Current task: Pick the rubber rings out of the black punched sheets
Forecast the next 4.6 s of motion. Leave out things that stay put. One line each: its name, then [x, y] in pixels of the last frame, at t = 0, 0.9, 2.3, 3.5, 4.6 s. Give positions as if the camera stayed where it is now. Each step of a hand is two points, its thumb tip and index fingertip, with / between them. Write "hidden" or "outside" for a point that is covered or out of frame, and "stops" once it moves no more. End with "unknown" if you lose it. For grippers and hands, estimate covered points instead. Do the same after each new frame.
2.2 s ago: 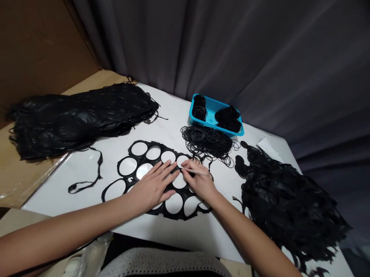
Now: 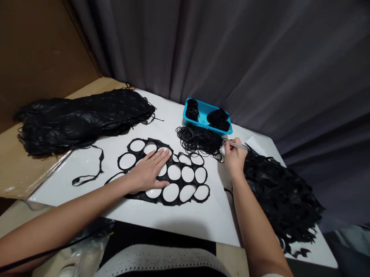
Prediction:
white pen-shaped pick tool: [236, 145] [189, 202] [251, 162] [269, 160] [230, 163]
black punched rubber sheet: [162, 172] [162, 172] [162, 172] [221, 190] [190, 181]
bunch of black rubber rings: [224, 150] [176, 194] [232, 162] [249, 160] hidden
left hand: [168, 183]/[171, 155] [159, 217]/[166, 205] [205, 180]/[210, 170] [251, 181]/[242, 184] [171, 153]/[165, 152]
right hand: [227, 141]/[229, 146] [173, 203]/[177, 208] [238, 155]/[238, 150] [252, 155]/[256, 158] [214, 162]/[217, 165]

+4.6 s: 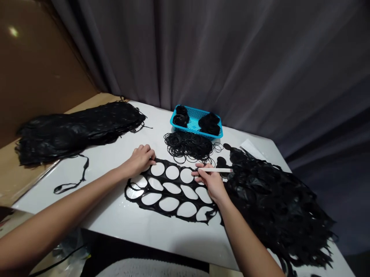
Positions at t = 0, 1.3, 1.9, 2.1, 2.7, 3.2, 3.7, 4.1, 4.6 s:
white pen-shaped pick tool: [215, 170] [217, 200] [189, 177] [188, 180] [212, 148] [196, 160] [184, 152] [169, 170] [163, 189]
bunch of black rubber rings: hidden [196, 197] [196, 177] [197, 172] [197, 158] [180, 170] [170, 159] hidden hidden
left hand: [157, 161]/[152, 160] [145, 220]/[140, 221] [165, 200]/[170, 179] [166, 200]/[171, 179] [164, 200]/[169, 181] [172, 196]/[179, 177] [156, 195]/[159, 174] [151, 199]/[153, 177] [151, 199]/[153, 177]
right hand: [197, 169]/[202, 172] [199, 196]/[205, 201] [174, 177]/[178, 181] [173, 180]/[175, 184] [195, 149]/[201, 153] [185, 168]/[192, 168] [168, 155]/[174, 157] [156, 173]/[158, 176] [156, 177]/[154, 179]

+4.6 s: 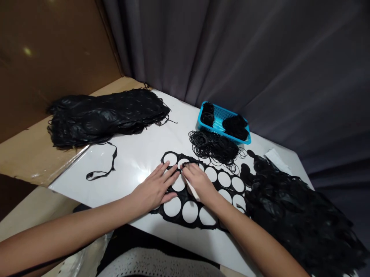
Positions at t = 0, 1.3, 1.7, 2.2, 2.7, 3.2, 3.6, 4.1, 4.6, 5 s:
white pen-shaped pick tool: [192, 187] [179, 172] [226, 137] [225, 161] [218, 190] [203, 209] [240, 164] [201, 182] [194, 187] [195, 188]
bunch of black rubber rings: hidden hidden hidden [214, 160] [203, 179] [199, 180] [215, 169] [185, 177] stops
left hand: [177, 195]/[179, 173] [168, 188]/[166, 170] [168, 187]/[166, 170] [176, 185]/[182, 181] [186, 218]/[195, 198] [186, 218]/[195, 198] [184, 218]/[195, 199] [170, 202]/[176, 189] stops
right hand: [184, 173]/[182, 175] [168, 170]/[170, 174] [212, 133]/[213, 138] [220, 156]/[225, 157] [200, 189]/[203, 193] [196, 194]/[194, 197] [220, 161]/[227, 166] [183, 184]/[188, 188] [182, 185]/[185, 190] [182, 186]/[186, 190]

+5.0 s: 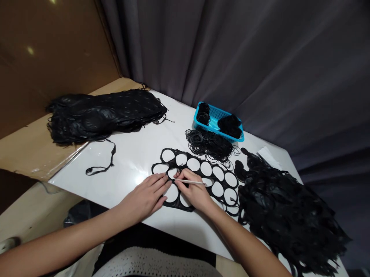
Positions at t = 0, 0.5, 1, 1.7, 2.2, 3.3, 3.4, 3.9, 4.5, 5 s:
white pen-shaped pick tool: [190, 182] [223, 149] [185, 166] [166, 198] [179, 169] [256, 138] [249, 141] [244, 176] [226, 180] [203, 198]
bunch of black rubber rings: [179, 173] [173, 175] [168, 176] [158, 172] [166, 165] hidden hidden [228, 173] [207, 183] [200, 184]
left hand: [166, 196]/[173, 183] [165, 195]/[172, 183] [156, 193]/[158, 180] [153, 192]/[157, 183] [152, 190]/[158, 181] [152, 192]/[159, 184] [153, 187]/[157, 183] [182, 163]/[177, 158] [178, 180]/[182, 178] [177, 215]/[180, 196]
right hand: [178, 180]/[181, 184] [207, 148]/[210, 153] [167, 172]/[174, 174] [161, 184]/[158, 187] [165, 171]/[170, 175] [227, 130]/[230, 136] [223, 140]/[228, 144] [235, 170]/[238, 169] [209, 180]/[214, 185] [188, 195]/[189, 198]

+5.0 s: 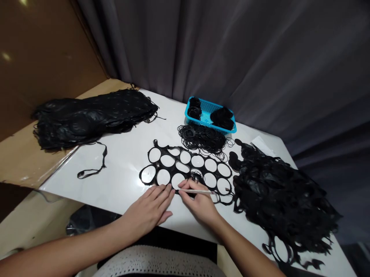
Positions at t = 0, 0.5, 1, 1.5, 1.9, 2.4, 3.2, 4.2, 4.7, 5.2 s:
white pen-shaped pick tool: [197, 192] [219, 160] [194, 167] [176, 189] [198, 148] [163, 169] [152, 209] [211, 173] [230, 166] [233, 167]
black punched rubber sheet: [188, 172] [188, 172] [188, 172] [188, 172] [188, 172] [188, 172] [188, 172] [194, 173] [194, 177] [194, 178]
bunch of black rubber rings: [194, 178] [187, 178] [179, 177] [172, 176] [164, 173] [153, 169] [144, 178] [181, 178] [202, 166] [205, 166]
left hand: [171, 211]/[175, 192] [171, 210]/[176, 193] [158, 209]/[169, 200] [154, 204]/[160, 191] [154, 204]/[161, 192] [141, 206]/[147, 195] [139, 204]/[145, 195] [170, 180]/[176, 166] [179, 164]/[175, 174] [178, 163]/[171, 175]
right hand: [182, 190]/[184, 193] [211, 157]/[210, 158] [176, 172]/[184, 174] [163, 190]/[164, 193] [192, 148]/[189, 150] [146, 177]/[153, 179] [148, 192]/[144, 194] [187, 178]/[195, 181] [214, 162]/[214, 162] [216, 163]/[217, 164]

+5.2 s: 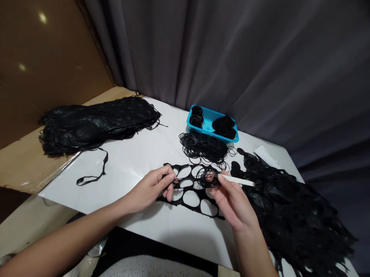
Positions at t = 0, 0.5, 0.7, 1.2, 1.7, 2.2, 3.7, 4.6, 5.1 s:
white pen-shaped pick tool: [236, 180] [232, 184] [222, 189] [216, 201] [212, 202] [209, 203] [197, 153] [209, 150] [211, 150]
black punched rubber sheet: [195, 189] [190, 189] [191, 186] [196, 187] [193, 180] [186, 186] stops
bunch of black rubber rings: [207, 178] [201, 184] [196, 193] [189, 202] [191, 206] [187, 209] [167, 151] [170, 158] [171, 158]
left hand: [179, 174]/[171, 185] [174, 172]/[168, 184] [168, 165]/[161, 176] [180, 186]/[173, 189] [157, 128]/[154, 133] [149, 107]/[149, 108] [164, 149]/[164, 141] [158, 151]/[165, 143] [160, 150]/[166, 143]
right hand: [218, 175]/[219, 176] [211, 182]/[215, 184] [204, 188]/[208, 190] [199, 201]/[203, 206] [194, 201]/[199, 205] [195, 203]/[196, 205] [175, 150]/[182, 158] [184, 156]/[190, 160] [185, 154]/[191, 158]

